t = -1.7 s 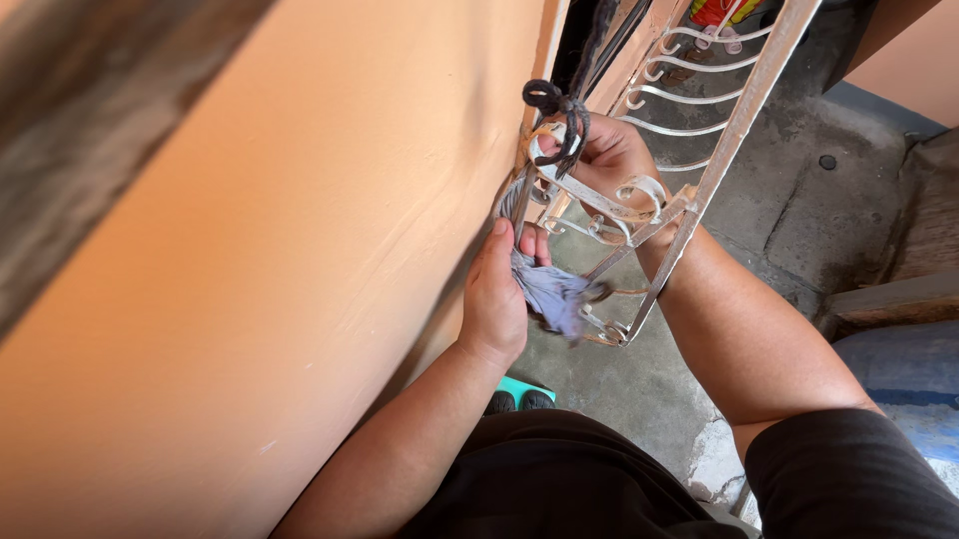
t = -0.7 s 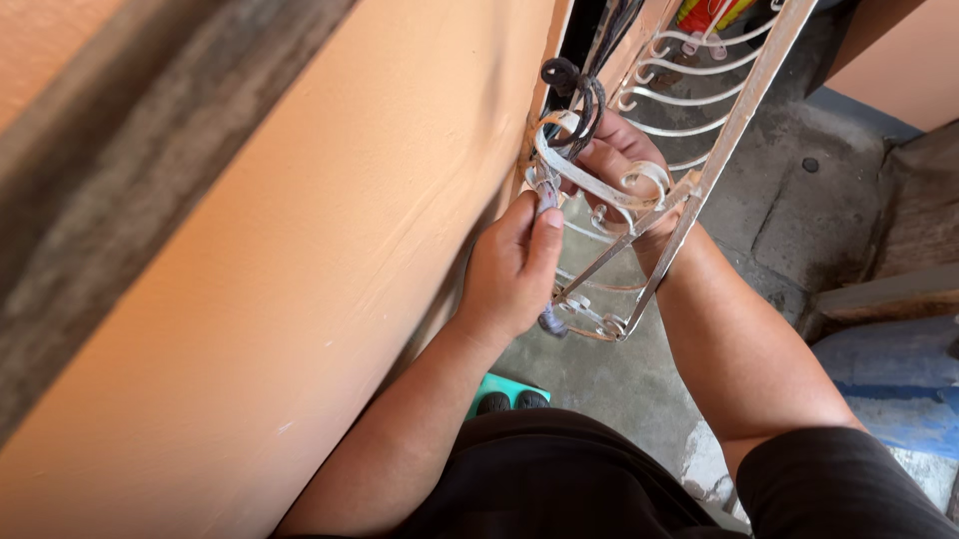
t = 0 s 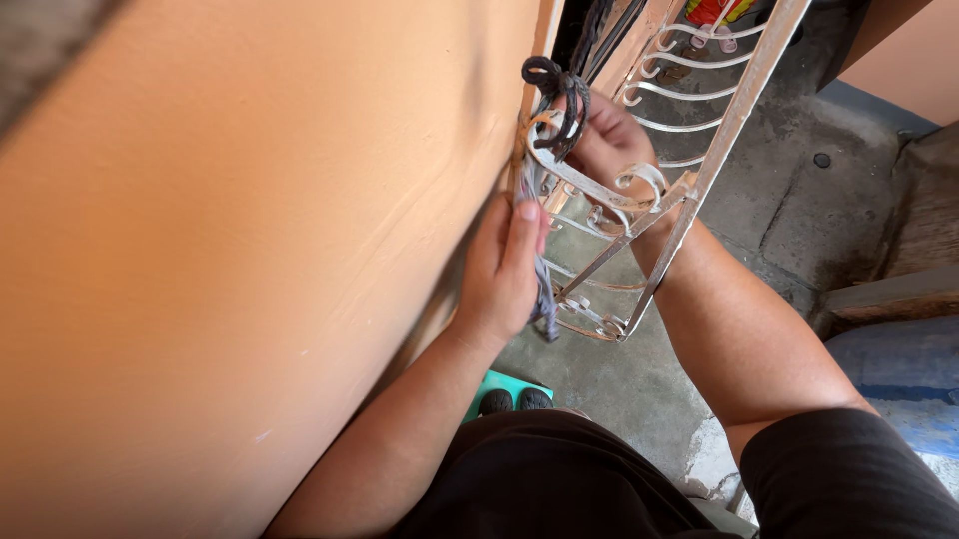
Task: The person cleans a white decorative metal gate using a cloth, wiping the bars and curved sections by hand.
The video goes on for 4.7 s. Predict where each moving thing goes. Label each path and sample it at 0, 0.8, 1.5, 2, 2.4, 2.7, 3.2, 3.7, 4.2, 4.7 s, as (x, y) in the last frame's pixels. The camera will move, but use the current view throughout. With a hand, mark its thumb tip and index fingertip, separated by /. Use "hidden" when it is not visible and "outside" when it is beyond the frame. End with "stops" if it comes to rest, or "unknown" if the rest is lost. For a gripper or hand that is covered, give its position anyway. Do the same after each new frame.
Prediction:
gray-lavender cleaning cloth: (539, 255) (532, 285) (577, 260) (594, 246) (588, 239) (584, 228) (587, 229) (610, 234) (606, 232) (611, 225)
left hand: (528, 205)/(543, 225) (495, 177)/(518, 205) (576, 280)/(575, 270) (605, 264)/(596, 267) (623, 222)/(610, 249) (622, 214)/(601, 244) (623, 214)/(608, 250) (647, 228)/(623, 216) (626, 232)/(618, 229) (625, 241)/(607, 248)
right hand: (559, 119)/(553, 117) (560, 85)/(555, 90) (604, 198)/(599, 181) (636, 221)/(630, 224) (650, 204)/(619, 188) (625, 192)/(612, 180) (620, 198)/(604, 187) (629, 162)/(626, 182) (613, 207)/(589, 195) (616, 204)/(587, 198)

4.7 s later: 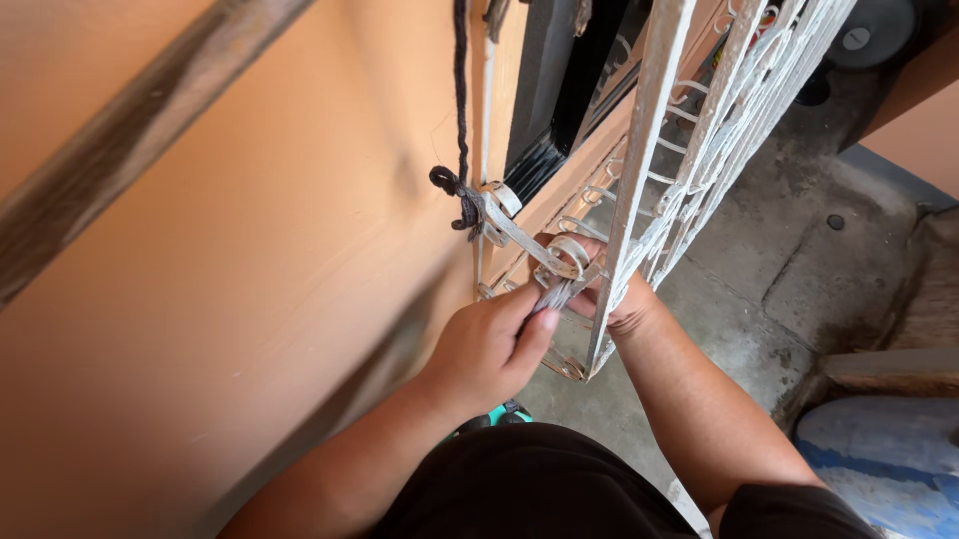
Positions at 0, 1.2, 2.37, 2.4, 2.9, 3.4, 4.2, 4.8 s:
gray-lavender cleaning cloth: (553, 293) (546, 291) (541, 303) (541, 306) (545, 378) (502, 347) (580, 353) (549, 379)
left hand: (553, 318)/(540, 320) (553, 308)/(524, 310) (550, 319)/(532, 320) (547, 327)/(530, 327) (554, 395)/(513, 391) (521, 338)/(513, 330) (571, 373)/(584, 343) (541, 375)/(539, 356)
right hand: (565, 271)/(543, 258) (570, 242)/(566, 240) (565, 249)/(566, 251) (560, 251)/(562, 255) (578, 286)/(564, 272) (606, 301)/(591, 293) (572, 393)/(596, 360) (561, 392)/(572, 386)

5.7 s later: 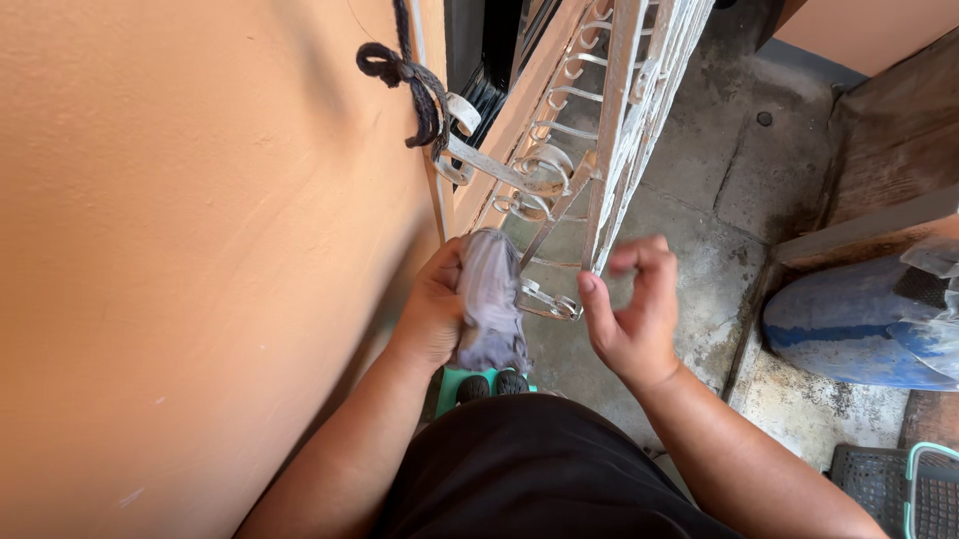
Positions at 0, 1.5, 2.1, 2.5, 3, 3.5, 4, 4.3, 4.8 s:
gray-lavender cleaning cloth: (490, 299) (515, 253) (527, 242) (521, 244) (531, 244) (536, 277) (519, 253) (536, 244) (525, 259)
left hand: (499, 295)/(498, 248) (507, 255)/(520, 228) (513, 266)/(521, 245) (507, 263)/(514, 243) (521, 250)/(524, 233) (527, 237)/(545, 237) (515, 250)/(525, 227) (531, 232)/(547, 225) (515, 232)/(533, 215)
right hand: (585, 271)/(621, 261) (597, 264)/(566, 251) stops

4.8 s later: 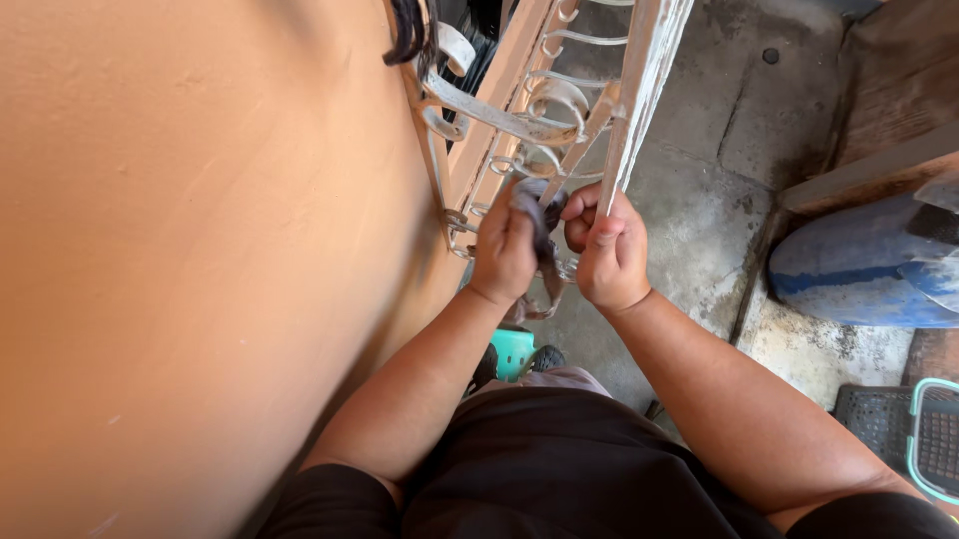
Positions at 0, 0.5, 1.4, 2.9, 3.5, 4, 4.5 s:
gray-lavender cleaning cloth: (535, 232) (483, 256) (517, 270) (535, 237) (510, 239) (480, 263) (492, 238)
left hand: (523, 203)/(542, 184) (491, 268)/(483, 229) (532, 279)/(511, 238) (531, 205)/(552, 223) (524, 260)/(512, 225) (448, 243)/(475, 241) (509, 249)/(514, 243)
right hand: (613, 231)/(574, 216) (613, 227)/(570, 214) (545, 308)/(542, 290) (603, 242)/(571, 220) (609, 236)/(572, 215) (605, 235)/(571, 216) (607, 243)/(569, 227)

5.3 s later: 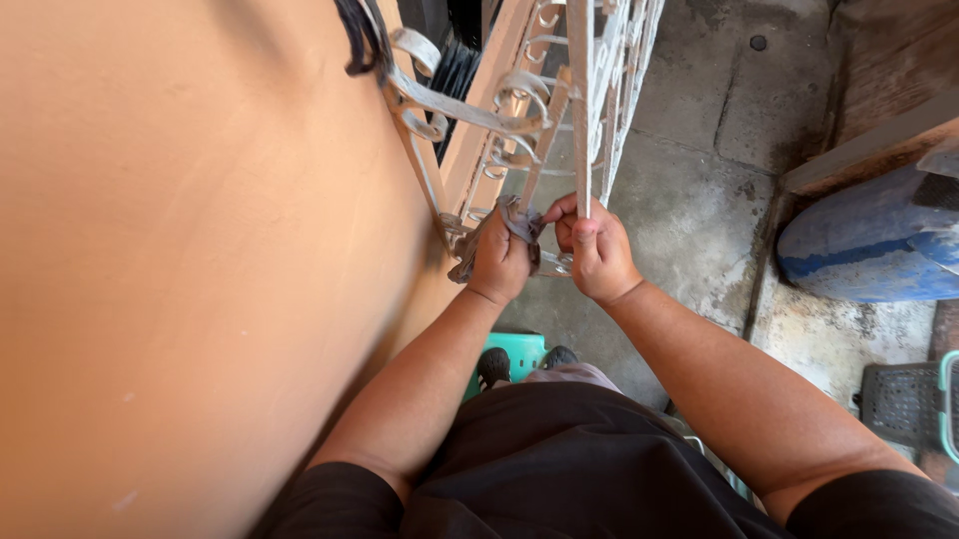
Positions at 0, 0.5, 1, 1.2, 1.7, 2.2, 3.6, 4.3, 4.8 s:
gray-lavender cleaning cloth: (509, 234) (491, 223) (482, 248) (504, 263) (508, 268) (474, 242) (477, 256) (470, 256) (482, 245)
left hand: (523, 218)/(533, 223) (484, 229)/(497, 197) (492, 244)/(499, 247) (494, 243)/(505, 244) (490, 236)/(507, 233) (472, 251)/(475, 243) (457, 243)/(461, 222) (462, 258)/(462, 253) (486, 264)/(485, 260)

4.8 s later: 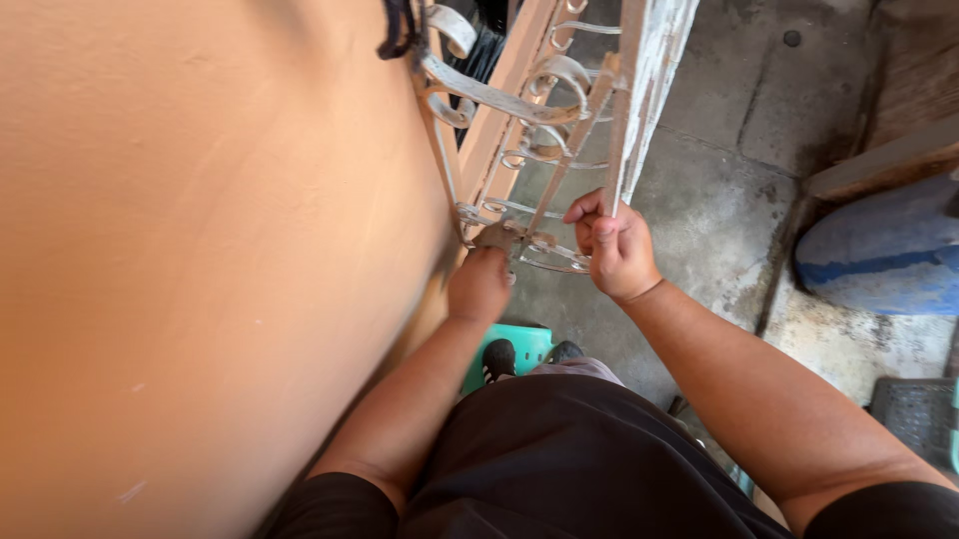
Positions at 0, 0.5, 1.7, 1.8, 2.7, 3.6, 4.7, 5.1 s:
gray-lavender cleaning cloth: (496, 240) (498, 249) (508, 261) (507, 257) (469, 236) (472, 233) (501, 265) (462, 241)
left hand: (500, 259)/(498, 255) (513, 277)/(507, 271) (490, 226)/(499, 227) (496, 229)/(502, 226) (479, 250)/(474, 234) (484, 239)/(477, 222) (476, 243)/(485, 229) (489, 251)/(473, 235)

